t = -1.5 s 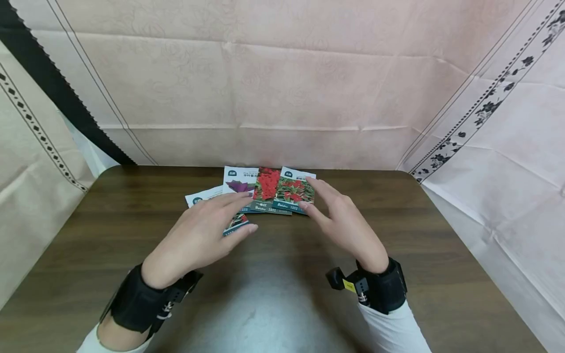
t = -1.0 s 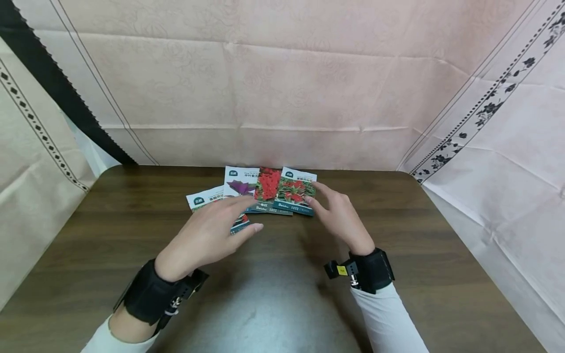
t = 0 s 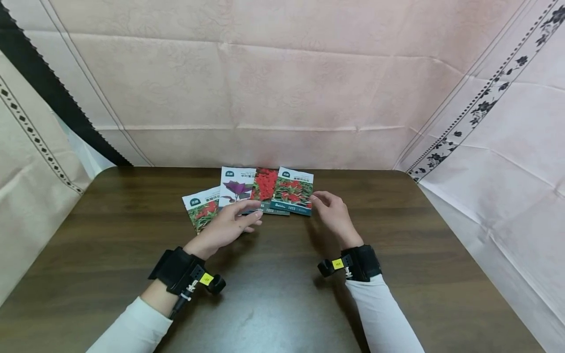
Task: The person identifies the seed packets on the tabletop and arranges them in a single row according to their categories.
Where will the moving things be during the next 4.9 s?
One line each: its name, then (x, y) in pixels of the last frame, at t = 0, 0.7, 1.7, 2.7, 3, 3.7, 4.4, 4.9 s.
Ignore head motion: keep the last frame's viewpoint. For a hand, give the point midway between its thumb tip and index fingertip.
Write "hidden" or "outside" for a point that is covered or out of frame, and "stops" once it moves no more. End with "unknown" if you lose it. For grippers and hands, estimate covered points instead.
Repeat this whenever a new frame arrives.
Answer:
red balsam flower seed packet with white header: (292, 191) (292, 191) (293, 190) (290, 191) (289, 190) (289, 192) (282, 203) (277, 208)
right hand: (310, 195) (310, 197) (305, 200) (301, 201) (293, 209) (291, 217) (289, 224) (285, 234)

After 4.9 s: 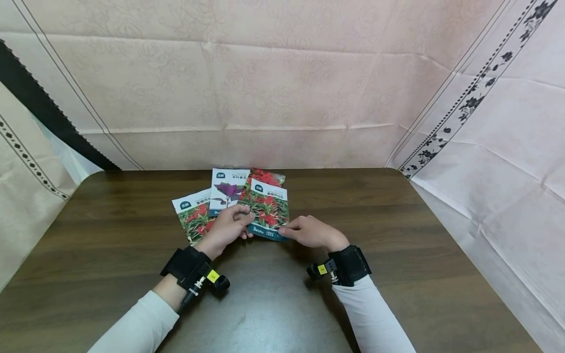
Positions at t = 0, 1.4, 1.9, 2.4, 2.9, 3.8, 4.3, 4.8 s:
red balsam flower seed packet with white header: (268, 209) (280, 203) (283, 211) (277, 215) (262, 231) (248, 249) (244, 246) (239, 242)
left hand: (251, 214) (252, 212) (255, 217) (252, 206) (239, 197) (245, 207) (241, 205) (233, 200)
right hand: (277, 235) (306, 183) (305, 187) (299, 189) (278, 198) (261, 210) stops

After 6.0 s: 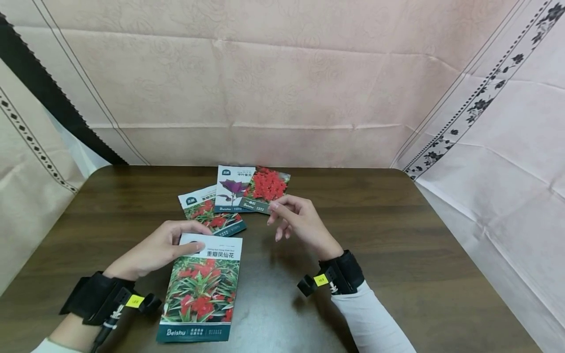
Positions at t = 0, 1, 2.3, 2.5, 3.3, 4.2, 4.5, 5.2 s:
red balsam flower seed packet with white header: (203, 284) (189, 303) (185, 299) stops
left hand: (206, 241) (189, 262) (183, 258) (184, 256) (188, 253) (186, 246) (187, 243) (242, 196)

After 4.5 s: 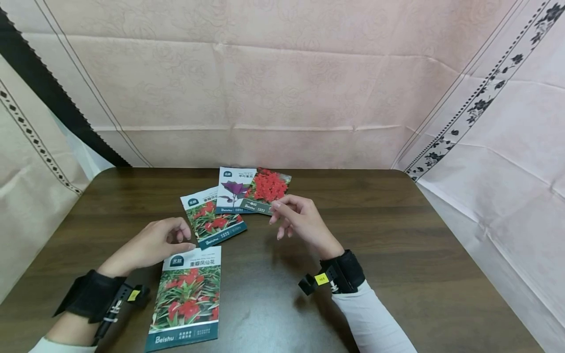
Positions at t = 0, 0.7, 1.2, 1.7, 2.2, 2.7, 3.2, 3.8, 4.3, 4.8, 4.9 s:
red salvia seed packet: (267, 191) (267, 191) (267, 191) (267, 191) (267, 191) (267, 191) (265, 191) (265, 189) (273, 191) (273, 210) (273, 212)
left hand: (189, 243) (242, 197) (245, 193) (244, 196) (244, 200) (244, 202) (249, 205) (247, 209) (247, 213) (240, 232) (239, 235)
right hand: (270, 207) (276, 200) (279, 198) (279, 201) (276, 206) (273, 213) (274, 214) (276, 211) (293, 194) (302, 184) (303, 183)

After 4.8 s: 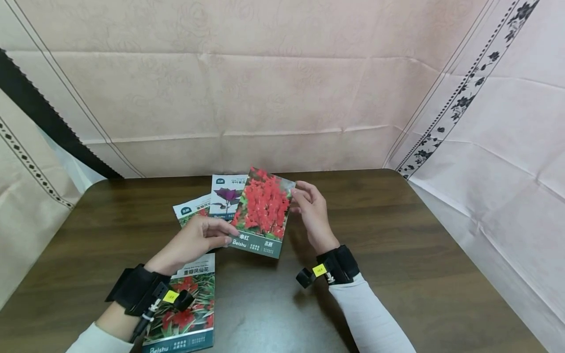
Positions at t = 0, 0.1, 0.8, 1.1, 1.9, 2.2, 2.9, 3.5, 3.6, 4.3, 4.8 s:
red salvia seed packet: (263, 213) (262, 215) (260, 226) (255, 233) (237, 262) (235, 271) (230, 286) (228, 292) (227, 292) (226, 295) (225, 297)
left hand: (232, 237) (231, 240) (228, 248) (223, 237) (219, 221) (217, 229) (213, 242) (212, 250) (211, 250) (210, 254) (211, 256)
right hand: (293, 186) (293, 185) (284, 192) (279, 196) (253, 217) (248, 223) (243, 238) (244, 247) (244, 248) (244, 252) (245, 254)

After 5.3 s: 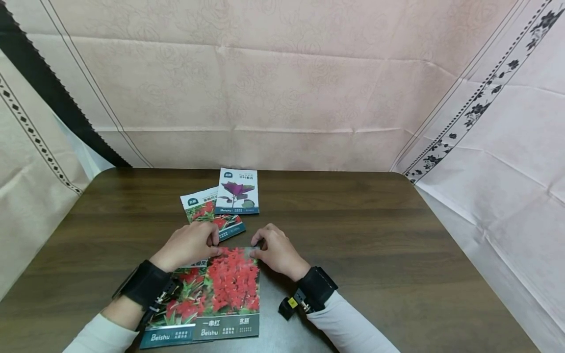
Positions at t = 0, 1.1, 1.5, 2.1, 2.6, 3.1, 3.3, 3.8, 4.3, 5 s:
purple plant seed packet: (237, 191) (237, 191) (237, 191) (237, 191) (246, 193) (245, 194) (246, 193) (246, 189) (246, 200) (251, 218)
left hand: (217, 249) (212, 243) (211, 219) (222, 208) (220, 207) (219, 205) (219, 203) (220, 203) (217, 219) (221, 235)
right hand: (250, 249) (253, 238) (260, 226) (263, 224) (261, 225) (259, 225) (259, 225) (260, 224) (278, 199) (291, 193)

